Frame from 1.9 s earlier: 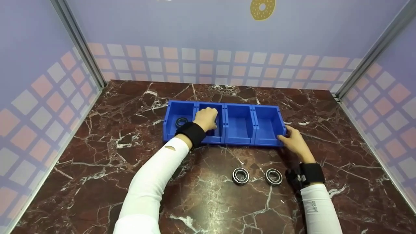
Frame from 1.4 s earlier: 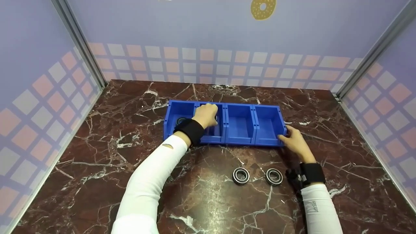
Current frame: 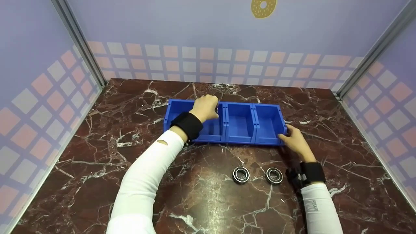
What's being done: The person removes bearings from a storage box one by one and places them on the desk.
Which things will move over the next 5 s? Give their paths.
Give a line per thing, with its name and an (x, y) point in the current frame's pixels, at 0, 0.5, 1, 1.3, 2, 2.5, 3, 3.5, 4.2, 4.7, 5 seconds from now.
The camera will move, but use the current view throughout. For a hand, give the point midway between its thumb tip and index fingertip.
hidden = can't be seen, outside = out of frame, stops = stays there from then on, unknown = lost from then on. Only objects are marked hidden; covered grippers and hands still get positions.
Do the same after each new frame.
black and silver ball bearing: (215, 110) (215, 111) (214, 112) (214, 112) (214, 116) (215, 121) (215, 127) (216, 133) (215, 145) (214, 153) (213, 158)
left hand: (214, 110) (214, 110) (213, 111) (213, 112) (213, 116) (215, 121) (214, 128) (214, 135) (215, 145) (214, 153) (214, 158)

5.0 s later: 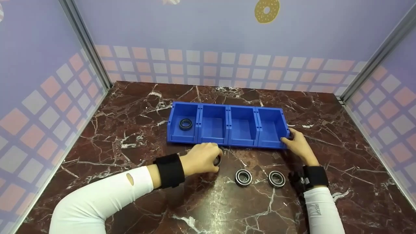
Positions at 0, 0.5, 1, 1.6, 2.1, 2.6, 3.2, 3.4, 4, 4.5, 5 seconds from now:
black and silver ball bearing: (216, 161) (214, 167) (214, 171) (214, 175) stops
left hand: (216, 161) (215, 167) (214, 172) (213, 175) (214, 175) (213, 175) (214, 175) (214, 175) (214, 177) (214, 176) (215, 171)

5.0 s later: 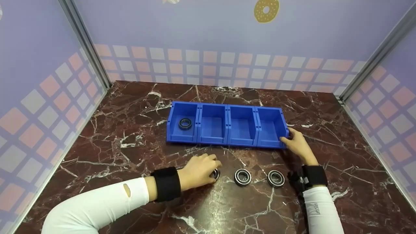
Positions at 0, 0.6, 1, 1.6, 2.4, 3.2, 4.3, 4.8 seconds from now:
left hand: (214, 170) (216, 161) (216, 153) (210, 141) (197, 129) (192, 124) (188, 120) (188, 120)

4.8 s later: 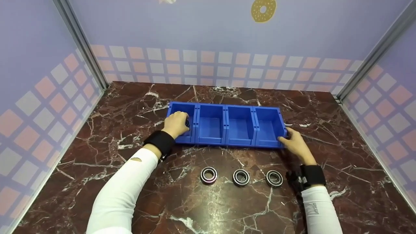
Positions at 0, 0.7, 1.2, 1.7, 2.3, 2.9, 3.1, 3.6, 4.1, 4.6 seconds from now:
black ball bearing: (185, 124) (185, 123) (185, 123) (186, 123) (186, 123) (186, 122) (186, 121) (187, 120) (187, 118) (187, 115)

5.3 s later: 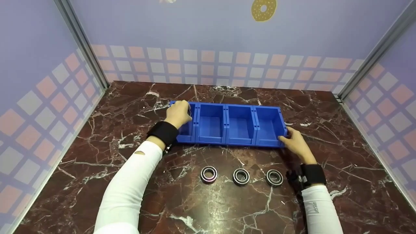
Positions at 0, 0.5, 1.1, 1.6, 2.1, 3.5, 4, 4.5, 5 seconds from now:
black ball bearing: (188, 111) (187, 111) (186, 111) (186, 112) (185, 115) (182, 125) (180, 130) (179, 135) (179, 143)
left hand: (188, 112) (187, 110) (186, 110) (185, 111) (186, 113) (183, 124) (182, 129) (182, 134) (181, 142)

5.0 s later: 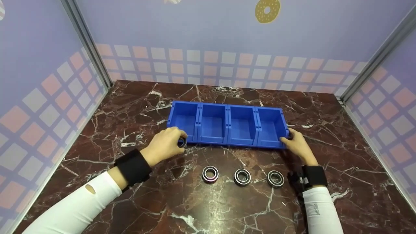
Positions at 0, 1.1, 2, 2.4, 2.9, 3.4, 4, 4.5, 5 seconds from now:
black ball bearing: (181, 142) (179, 159) (177, 168) stops
left hand: (183, 141) (180, 159) (177, 167) (179, 170) (179, 170) (179, 170) (179, 170) (180, 169) (181, 164)

